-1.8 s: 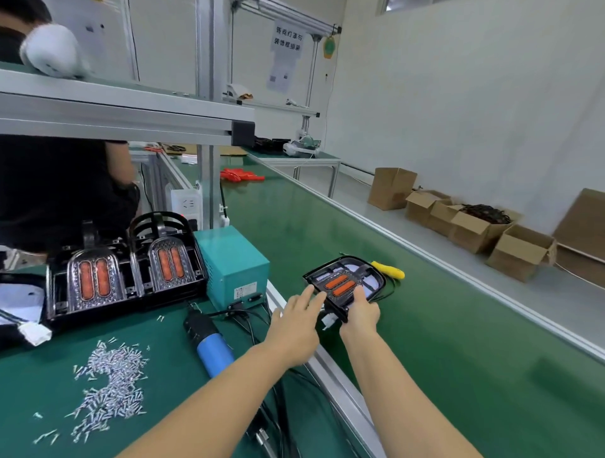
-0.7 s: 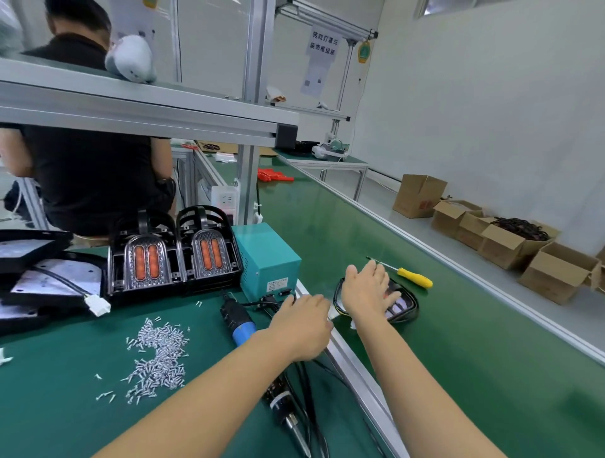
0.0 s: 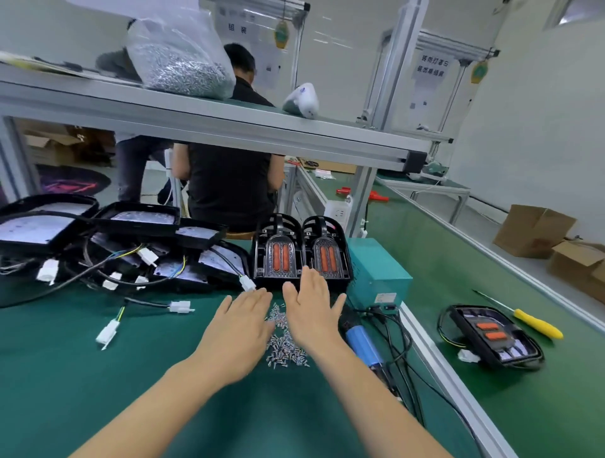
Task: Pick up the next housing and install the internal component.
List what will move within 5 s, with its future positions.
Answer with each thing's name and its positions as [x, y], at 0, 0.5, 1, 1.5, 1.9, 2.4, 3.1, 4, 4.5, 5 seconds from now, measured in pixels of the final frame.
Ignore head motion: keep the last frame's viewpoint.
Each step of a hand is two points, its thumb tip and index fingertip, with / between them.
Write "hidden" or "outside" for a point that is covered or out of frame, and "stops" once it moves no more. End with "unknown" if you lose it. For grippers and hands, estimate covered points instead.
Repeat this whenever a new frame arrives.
black housing with white LED board and cable: [138, 217] [138, 217] [138, 218] [127, 244] [170, 333] [155, 366] [169, 377] [179, 370] [154, 373] [151, 379]
black insert with two orange strips: [280, 252] [280, 252] [280, 252] [280, 252] [280, 252] [280, 252] [276, 251] [259, 236] [154, 369] [152, 384]
left hand: [274, 311]/[272, 279] [151, 277]/[160, 251] [119, 225]/[128, 223] [110, 270]/[117, 281] [159, 397]/[166, 361] [122, 322]/[146, 326] [128, 354]/[131, 343] [139, 330]/[142, 340] [133, 331]/[150, 329] [138, 324]/[152, 324]
right hand: [290, 281]/[307, 262] [216, 289]/[229, 270] [192, 278]/[208, 259] [188, 258]/[195, 248] [212, 356]/[207, 323] [202, 376]/[191, 340] [279, 280]/[290, 254] [249, 258]/[278, 233] [159, 391]/[199, 362] [169, 409]/[202, 354]

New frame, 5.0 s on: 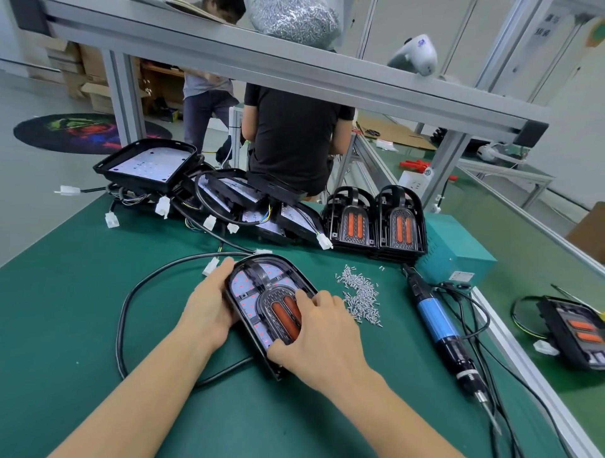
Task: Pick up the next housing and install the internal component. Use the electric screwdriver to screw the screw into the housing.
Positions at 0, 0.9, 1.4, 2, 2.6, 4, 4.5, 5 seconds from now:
black insert with two orange strips: [279, 310] [287, 300] stops
blue and black electric screwdriver: [441, 323] [443, 320] [441, 320] [439, 316] [436, 292] [440, 213] stops
left hand: [240, 262]/[252, 264] [218, 269]/[227, 248] [322, 281]/[329, 285] [317, 276]/[322, 280] [329, 255]/[341, 257] [299, 262]/[304, 260] stops
right hand: [271, 336]/[293, 296] [434, 325]/[447, 322] [422, 327]/[441, 321] [419, 326]/[438, 324] [406, 305]/[410, 299] [414, 189]/[437, 184] stops

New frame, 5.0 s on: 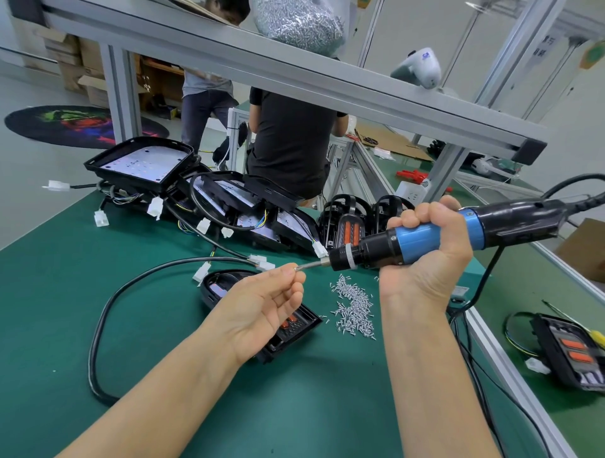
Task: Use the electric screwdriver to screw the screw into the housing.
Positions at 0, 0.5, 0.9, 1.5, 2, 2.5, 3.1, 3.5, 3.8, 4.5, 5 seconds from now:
black insert with two orange strips: [285, 320] [285, 320] [285, 320] [267, 319] [269, 321] [272, 323] [272, 323] [274, 323] [274, 324] [270, 321] [259, 314]
blue and black electric screwdriver: [446, 235] [438, 236] [429, 245] [396, 244] [421, 271] [418, 275] [408, 275] [399, 276] [398, 270] [397, 274] [446, 270]
small silver screw: [296, 269] [293, 267] [290, 277] [281, 285] [309, 320] [312, 326] [310, 328] [309, 328] [309, 329] [307, 326] hidden
left hand: [297, 271]/[301, 268] [288, 270]/[292, 266] [202, 246]/[194, 259] [243, 294]/[237, 284] [238, 294]/[233, 283] [241, 292]/[234, 281] [241, 293]/[233, 282] [242, 293]/[232, 282] [242, 292]/[231, 282] [237, 295]/[228, 287] [213, 301]/[194, 279]
right hand: [420, 206]/[439, 199] [411, 209]/[432, 199] [403, 220]/[422, 209] [368, 225]/[388, 211] [391, 255]/[412, 237] [386, 260]/[406, 241] [378, 261]/[396, 240] [367, 262]/[384, 238] [365, 258]/[386, 237] [363, 263]/[383, 242] [419, 247]/[440, 231]

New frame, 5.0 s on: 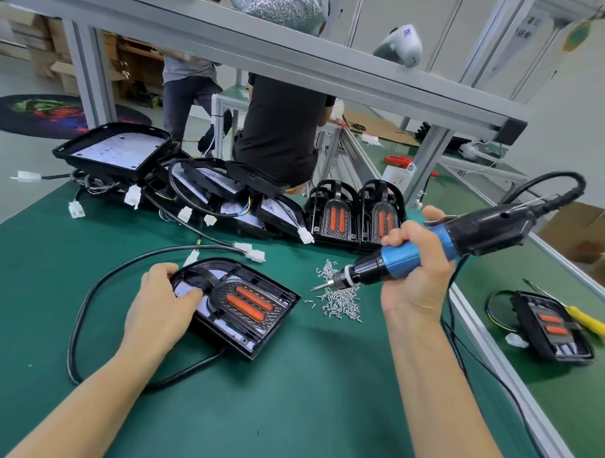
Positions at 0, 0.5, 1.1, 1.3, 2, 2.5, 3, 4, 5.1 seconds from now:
blue and black electric screwdriver: [425, 249] [443, 257] [449, 269] [449, 271] [459, 260] [388, 225] [348, 213] [284, 215] [478, 277]
small silver screw: hidden hidden hidden hidden [304, 273] [241, 278] [217, 268] hidden hidden
left hand: [196, 290]/[176, 268] [320, 268]/[327, 271] [304, 289]/[314, 296] [301, 290]/[312, 294] [304, 279]/[304, 276] [238, 284]/[248, 273] [203, 258]/[211, 265] [216, 259]/[223, 264] [300, 279]/[309, 287]
right hand: [399, 227]/[420, 211] [416, 236]/[435, 225] [423, 247]/[442, 235] [421, 250]/[440, 238] [434, 237]/[456, 222] [362, 200]/[383, 181] [321, 192]/[341, 178] [260, 200]/[276, 192] [459, 249]/[482, 241]

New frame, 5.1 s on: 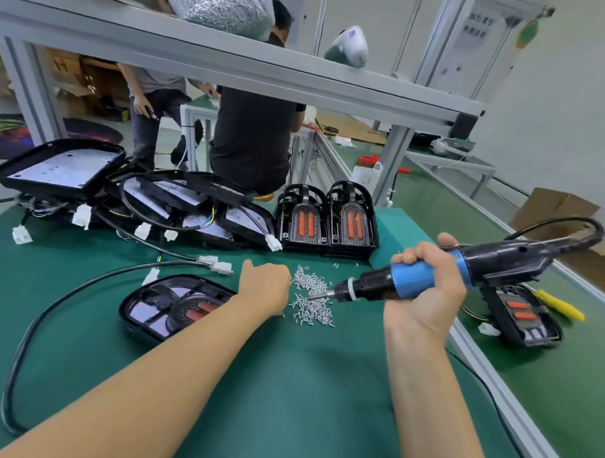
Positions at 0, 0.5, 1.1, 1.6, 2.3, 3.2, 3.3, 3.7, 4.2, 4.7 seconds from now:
black housing with white LED board and cable: [184, 314] [184, 314] [184, 314] [184, 314] [177, 333] [182, 327] stops
black insert with two orange strips: [197, 312] [197, 312] [197, 312] [197, 312] [192, 329] stops
blue and black electric screwdriver: [435, 273] [437, 266] [352, 240] [335, 243] [272, 276] [377, 270] [406, 266] [429, 275] [428, 266] [377, 241]
small silver screw: hidden [267, 279] [191, 303] [194, 312] [168, 382] hidden hidden hidden hidden hidden
left hand: [269, 288]/[279, 296] [269, 277]/[269, 285] [192, 308]/[200, 307] [191, 311]/[192, 311] [175, 317]/[179, 325] [262, 269]/[262, 274] [287, 266]/[289, 273] [277, 285]/[284, 292] [281, 276]/[287, 289] [213, 304]/[214, 310]
right hand: [415, 247]/[436, 236] [416, 237]/[438, 224] [330, 213]/[347, 193] [311, 221]/[325, 202] [240, 264]/[248, 246] [348, 250]/[367, 231] [378, 243]/[398, 228] [402, 253]/[422, 239] [401, 244]/[420, 232] [355, 216]/[370, 200]

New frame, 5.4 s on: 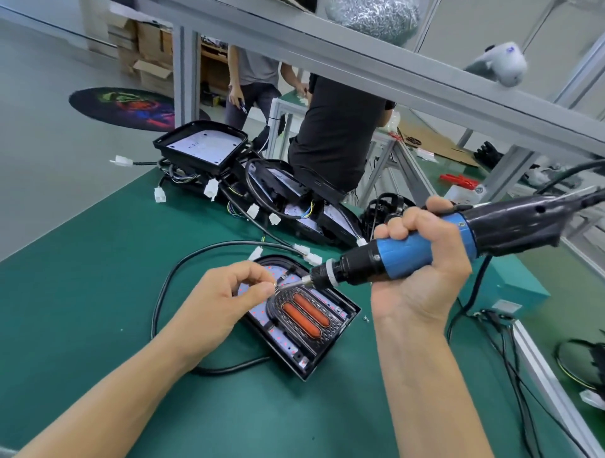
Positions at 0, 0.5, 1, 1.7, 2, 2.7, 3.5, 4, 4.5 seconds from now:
black housing with white LED board and cable: [298, 314] [285, 314] [286, 314] [315, 305] [315, 305] [315, 305] [315, 305] [315, 305] [290, 311]
black insert with two orange strips: [302, 314] [296, 314] [295, 313] [320, 303] [320, 303] [320, 303] [320, 303] [320, 303] [302, 310]
blue and black electric screwdriver: [431, 245] [334, 245] [327, 245] [429, 260] [500, 281] [520, 299] [497, 285] [474, 276] [334, 242]
small silver screw: [277, 287] [249, 302] [246, 306] hidden hidden hidden hidden hidden hidden
left hand: [271, 286]/[275, 292] [251, 289]/[250, 298] [250, 290]/[249, 298] [308, 273]/[306, 282] [373, 281]/[373, 287] [361, 290]/[368, 299] [382, 299]/[380, 301] [285, 255]/[299, 242] [236, 276]/[226, 266]
right hand: [405, 221]/[424, 204] [307, 229]/[326, 211] [296, 229]/[308, 227] [400, 235]/[426, 220] [475, 252]/[502, 245] [499, 270]/[525, 267] [474, 259]/[499, 251] [445, 252]/[468, 238] [306, 226]/[324, 205]

